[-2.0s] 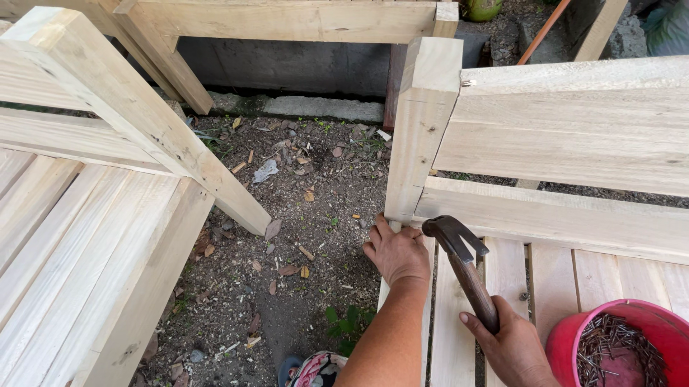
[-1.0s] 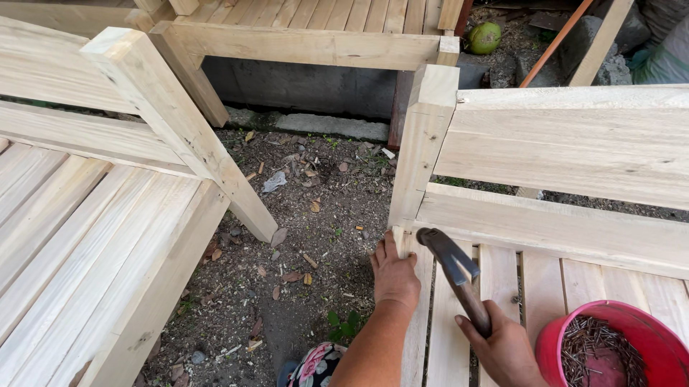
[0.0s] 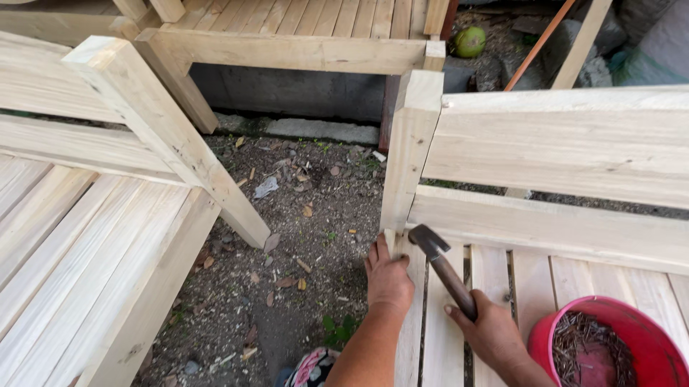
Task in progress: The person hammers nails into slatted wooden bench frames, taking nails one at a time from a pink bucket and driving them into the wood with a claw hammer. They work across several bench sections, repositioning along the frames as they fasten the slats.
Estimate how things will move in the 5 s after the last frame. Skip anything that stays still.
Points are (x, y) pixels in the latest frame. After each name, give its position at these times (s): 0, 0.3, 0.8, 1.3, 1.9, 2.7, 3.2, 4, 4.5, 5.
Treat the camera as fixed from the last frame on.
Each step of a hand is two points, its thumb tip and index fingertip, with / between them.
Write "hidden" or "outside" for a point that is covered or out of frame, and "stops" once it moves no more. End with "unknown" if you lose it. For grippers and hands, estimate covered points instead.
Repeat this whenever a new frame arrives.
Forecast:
claw hammer with wooden handle: (442, 268) (444, 270) (450, 272) (455, 279) (453, 284) (457, 281) (458, 278) (477, 291) (484, 294) (484, 305)
small metal nail: hidden hidden hidden hidden hidden (593, 343) (554, 322) (495, 292) (422, 255) (436, 252)
left hand: (402, 272)/(408, 259) (400, 275)/(407, 262) (395, 265)/(401, 256) (580, 328)/(599, 330) (579, 381)/(573, 376) (606, 347)/(606, 346) (616, 383)/(622, 375) (491, 285)/(493, 278) (425, 252)/(428, 249) (436, 250)/(437, 244)
right hand: (448, 308)/(467, 314) (448, 310)/(467, 314) (449, 311)/(465, 316) (468, 308)/(483, 298) (456, 327)/(470, 300) (462, 325)/(474, 300) (462, 321)/(476, 297) (473, 322)/(492, 304) (483, 337)/(501, 331) (483, 349)/(502, 339)

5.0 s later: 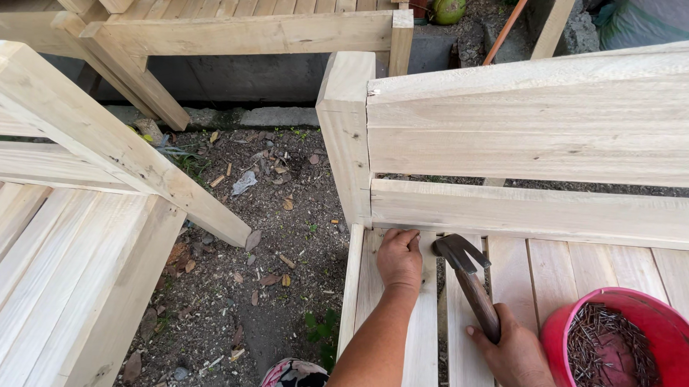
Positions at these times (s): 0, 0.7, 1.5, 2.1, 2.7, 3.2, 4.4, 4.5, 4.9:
claw hammer with wooden handle: (470, 285) (476, 292) (477, 288) (471, 282) (465, 278) (470, 276) (447, 260) (449, 261) (463, 260)
left hand: (417, 234)/(417, 228) (422, 239)/(422, 235) (420, 236)/(421, 232) (424, 235)/(424, 234) (422, 237)/(424, 236) (413, 274)/(418, 269) stops
right hand: (471, 329)/(490, 317) (474, 341)/(490, 338) (473, 335)/(492, 328) (467, 327)/(487, 321) (463, 323)/(485, 329) (465, 319)/(482, 315) (452, 305)/(468, 311) (453, 306)/(472, 310) (462, 306)/(477, 309)

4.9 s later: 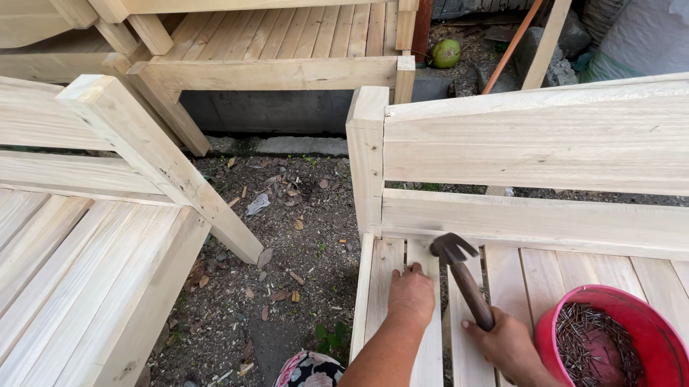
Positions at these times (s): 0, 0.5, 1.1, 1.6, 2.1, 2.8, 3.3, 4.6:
claw hammer with wooden handle: (464, 277) (483, 293) (465, 284) (467, 285) (471, 284) (473, 283) (474, 282) (518, 309)
small metal nail: hidden hidden hidden hidden (588, 328) (606, 355) (620, 376) (459, 261)
left hand: (422, 289)/(422, 284) (480, 268)/(484, 266) (584, 364)/(578, 366) (599, 370)/(600, 375) (610, 326)/(608, 326) (614, 358)/(599, 331) (643, 385)/(630, 374) (460, 259)/(462, 255)
right hand: (465, 321)/(479, 325) (469, 321)/(477, 325) (460, 325)/(471, 322) (464, 329)/(472, 325) (462, 325)/(474, 323) (462, 324)/(475, 326) (466, 325)/(477, 330) (500, 349)/(516, 352)

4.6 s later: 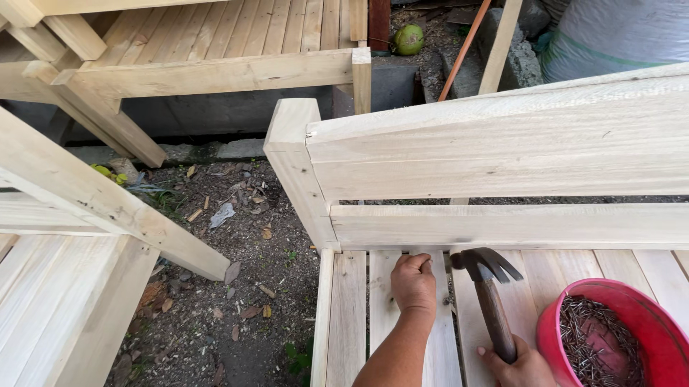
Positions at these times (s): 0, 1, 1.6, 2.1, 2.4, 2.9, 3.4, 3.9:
claw hammer with wooden handle: (490, 302) (486, 305) (480, 306) (477, 303) (473, 303) (481, 299) (473, 289) (462, 281)
left hand: (428, 258)/(431, 254) (428, 257)/(431, 254) (431, 257)/(433, 254) (431, 256)/(432, 254) (429, 257)/(432, 255) (426, 284)/(428, 283) (432, 308)/(427, 296) (432, 308)/(427, 297)
right hand: (474, 345)/(490, 346) (472, 350)/(489, 346) (471, 350)/(493, 340) (468, 348)/(489, 336) (463, 344)/(482, 333) (468, 341)/(486, 332) (461, 329)/(477, 323) (458, 324)/(472, 316)

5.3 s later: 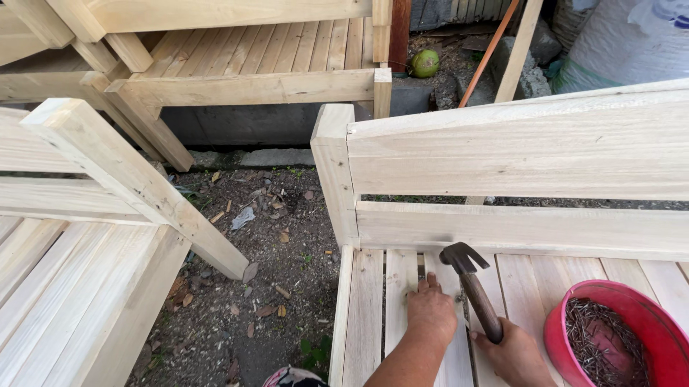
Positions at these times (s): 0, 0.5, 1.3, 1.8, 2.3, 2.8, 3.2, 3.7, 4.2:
claw hammer with wooden handle: (475, 289) (479, 287) (521, 297) (496, 294) (499, 300) (500, 303) (501, 301) (499, 303) (507, 305)
small metal nail: hidden hidden hidden hidden hidden hidden (623, 357) (623, 351) (493, 289)
left hand: (446, 313)/(441, 297) (443, 314)/(439, 295) (440, 292)/(441, 285) (627, 367)/(643, 368) (622, 385)/(615, 386) (631, 380)/(629, 380) (628, 351)/(625, 341) (628, 357)/(622, 351) (504, 291)/(506, 285)
right hand: (471, 331)/(487, 335) (474, 333)/(490, 344) (506, 337)/(522, 347) (487, 329)/(507, 343) (489, 338)/(507, 348) (486, 338)/(507, 343) (483, 333)/(516, 327) (483, 336)/(514, 328) (495, 338)/(511, 341)

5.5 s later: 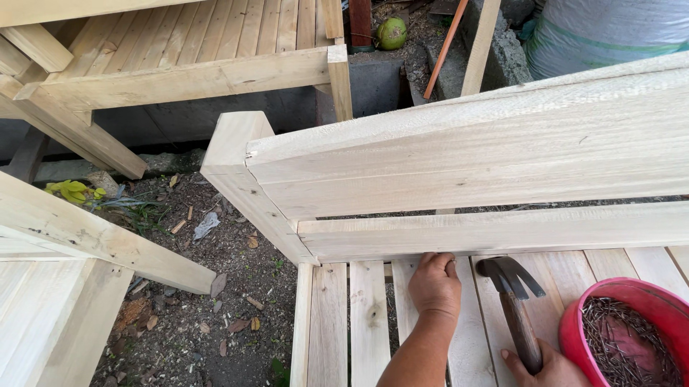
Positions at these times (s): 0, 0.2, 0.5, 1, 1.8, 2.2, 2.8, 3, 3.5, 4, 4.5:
claw hammer with wooden handle: (514, 312) (514, 313) (515, 313) (517, 315) (505, 311) (499, 309) (494, 296) (509, 292) (500, 286) (493, 288) (497, 282)
left hand: (453, 260)/(454, 256) (453, 258)/(454, 255) (456, 260)/(456, 257) (457, 262)/(457, 260) (460, 262)/(459, 263) (457, 261)/(458, 262) (461, 313)/(455, 294) (462, 312)/(457, 300) (461, 307)/(456, 299) (462, 306)/(457, 294) (456, 303)/(454, 284)
right hand: (501, 350)/(518, 343) (500, 348)/(518, 340) (501, 349)/(518, 340) (500, 350)/(519, 340) (488, 344)/(509, 333) (486, 344)/(505, 334) (487, 340)/(507, 335) (491, 336)/(511, 331) (488, 330)/(504, 331) stops

